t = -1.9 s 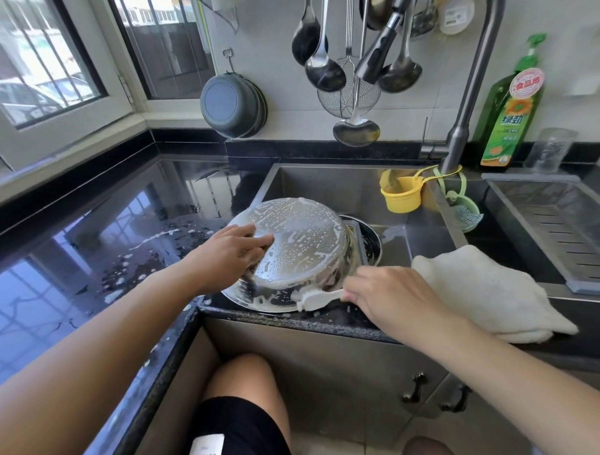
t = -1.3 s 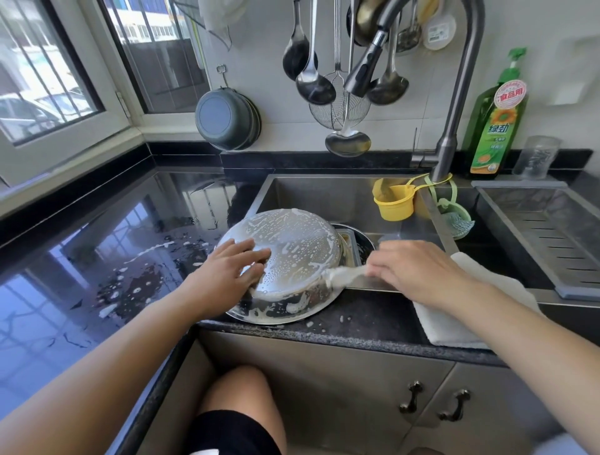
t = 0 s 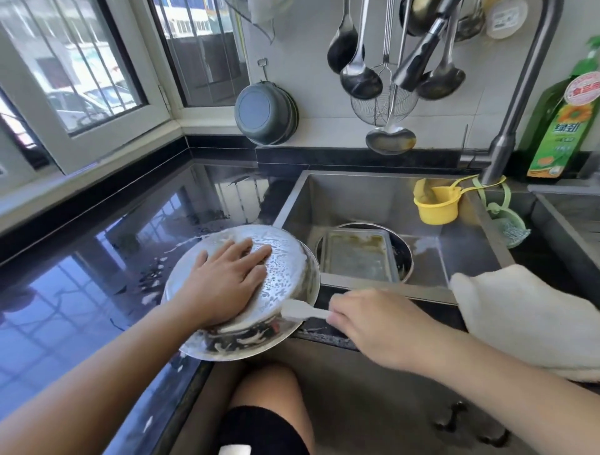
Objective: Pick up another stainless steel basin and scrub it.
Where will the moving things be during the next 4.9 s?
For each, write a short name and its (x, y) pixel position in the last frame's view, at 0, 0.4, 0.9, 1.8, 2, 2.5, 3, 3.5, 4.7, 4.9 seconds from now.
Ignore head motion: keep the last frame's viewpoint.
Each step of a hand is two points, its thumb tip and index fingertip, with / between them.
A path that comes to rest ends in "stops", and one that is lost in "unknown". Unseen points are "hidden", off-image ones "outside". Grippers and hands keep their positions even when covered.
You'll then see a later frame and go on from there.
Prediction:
round stainless steel basin: (243, 290) (244, 290) (246, 290) (272, 297) (275, 296) (275, 295) (273, 295) (275, 296) (188, 257) (191, 260)
white dish brush: (314, 313) (302, 313) (320, 300) (334, 273) (350, 261) (353, 267) (354, 263) (385, 253) (243, 219) (204, 231)
left hand: (263, 263)/(271, 242) (264, 262)/(272, 242) (267, 263)/(277, 243) (294, 283)/(312, 263) (296, 282)/(313, 259) (299, 282)/(315, 258) (298, 280)/(310, 255) (306, 355)/(294, 307) (113, 281)/(123, 274) (110, 272)/(115, 280)
right hand: (327, 312)/(349, 325) (316, 301)/(332, 308) (328, 280)/(337, 283) (349, 275)/(371, 298) (364, 270)/(376, 289) (357, 271)/(367, 293) (381, 256)/(371, 267) (397, 257)/(405, 279) (254, 223)/(266, 248) (213, 231)/(205, 227)

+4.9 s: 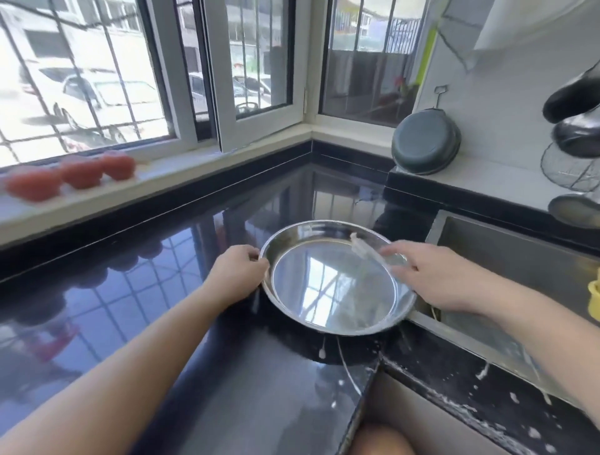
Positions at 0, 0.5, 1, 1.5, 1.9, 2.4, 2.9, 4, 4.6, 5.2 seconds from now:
round stainless steel basin: (337, 277) (333, 282) (328, 276) (327, 277) (327, 277) (329, 279) (332, 278) (329, 276) (315, 266) (310, 261)
white dish brush: (375, 256) (287, 259) (322, 242) (323, 244) (327, 242) (306, 256) (342, 244) (307, 267) (322, 241) (307, 242)
left hand: (260, 261)/(262, 272) (259, 256)/(254, 277) (263, 262)/(252, 277) (262, 263)/(250, 278) (263, 262)/(249, 275) (262, 264)/(251, 276) (263, 265)/(255, 277) (261, 264)/(255, 276) (247, 251)/(241, 266) (248, 251)/(237, 261)
right hand: (390, 260)/(374, 252) (311, 265)/(284, 264) (330, 247)/(314, 242) (334, 251)/(327, 251) (343, 246)/(328, 240) (321, 257)/(303, 250) (355, 247)/(351, 247) (323, 265)/(303, 263) (335, 249)/(324, 247) (327, 246)/(306, 240)

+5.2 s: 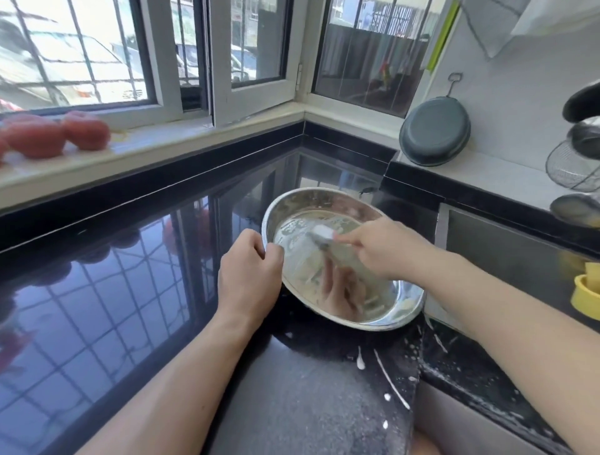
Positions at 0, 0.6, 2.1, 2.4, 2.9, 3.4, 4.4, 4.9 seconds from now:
white dish brush: (329, 235) (319, 251) (339, 303) (320, 294) (322, 287) (333, 265) (327, 256) (323, 227)
right hand: (353, 241)/(326, 233) (348, 258)/(318, 253) (361, 293)/(346, 304) (335, 291)/(331, 297) (335, 286)/(334, 289) (356, 265)/(341, 269) (349, 262)/(331, 259) (347, 229)/(326, 229)

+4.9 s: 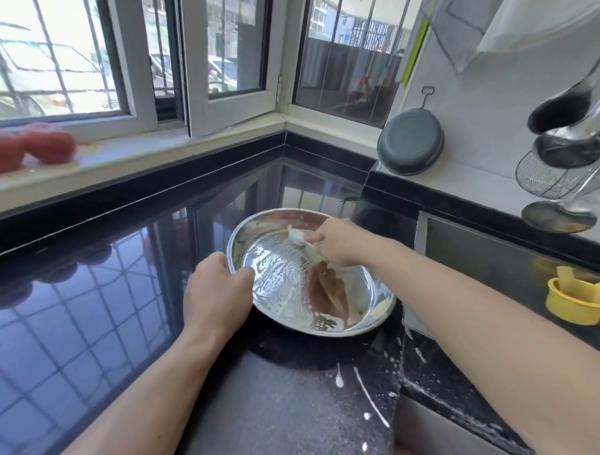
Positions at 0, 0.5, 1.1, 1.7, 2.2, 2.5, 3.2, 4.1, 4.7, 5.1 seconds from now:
white dish brush: (302, 238) (334, 245) (349, 252) (344, 258) (330, 280) (344, 273) (352, 290) (370, 264) (367, 248) (368, 277)
right hand: (326, 239)/(305, 240) (344, 248)/(343, 251) (368, 258)/(357, 263) (365, 261)/(346, 264) (355, 279)/(339, 299) (366, 277)/(352, 282) (379, 300)/(350, 286) (397, 263)/(391, 263) (388, 241)/(403, 246) (372, 258)/(384, 254)

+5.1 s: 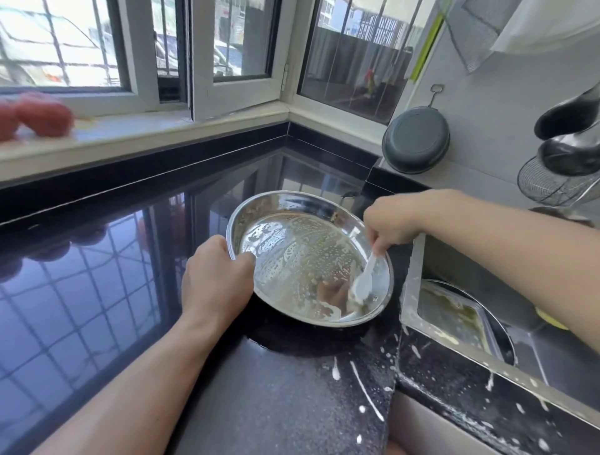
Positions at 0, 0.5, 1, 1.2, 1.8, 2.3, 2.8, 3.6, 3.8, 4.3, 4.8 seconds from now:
round stainless steel basin: (310, 259) (310, 258) (309, 259) (308, 259) (311, 258) (311, 258) (311, 258) (311, 228) stops
white dish brush: (367, 273) (366, 278) (361, 268) (366, 260) (337, 290) (325, 293) (295, 298) (334, 311) (369, 266) (379, 261) (371, 267)
left hand: (237, 254)/(226, 264) (237, 253)/(225, 264) (237, 254)/(225, 265) (238, 254)/(226, 265) (237, 254)/(224, 264) (238, 255)/(226, 264) (239, 253)/(225, 264) (246, 236)/(236, 249) (245, 234)/(234, 246) (245, 236)/(239, 243) (246, 235)/(240, 240)
right hand: (373, 254)/(385, 251) (365, 260)/(381, 256) (363, 250)/(378, 247) (369, 246)/(383, 247) (343, 263)/(354, 264) (330, 266)/(341, 266) (322, 295)/(337, 303) (369, 309)/(364, 330) (405, 263)/(394, 268) (410, 259)/(398, 261) (400, 264)/(380, 262)

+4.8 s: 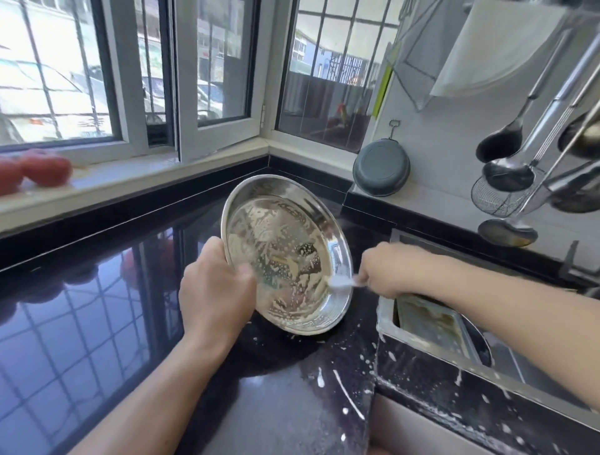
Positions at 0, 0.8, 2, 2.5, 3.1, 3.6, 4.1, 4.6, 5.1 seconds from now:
round stainless steel basin: (287, 254) (292, 261) (299, 264) (302, 265) (304, 265) (305, 268) (311, 266) (304, 295) (318, 332)
white dish brush: (347, 282) (333, 222) (346, 241) (354, 239) (323, 199) (322, 205) (361, 324) (382, 280) (395, 295)
left hand: (233, 262)/(228, 267) (236, 262)/(235, 267) (244, 264)/(242, 266) (246, 264)/(247, 266) (249, 265)/(249, 268) (251, 268)/(251, 269) (259, 267)/(254, 276) (265, 326)/(268, 332) (229, 268)/(210, 289)
right hand: (371, 278)/(355, 278) (366, 222)/(349, 219) (364, 223)/(360, 220) (377, 223)/(370, 224) (354, 180)/(338, 187) (348, 190)/(349, 192) (403, 324)/(394, 330) (420, 283)/(418, 287) (430, 297)/(410, 309)

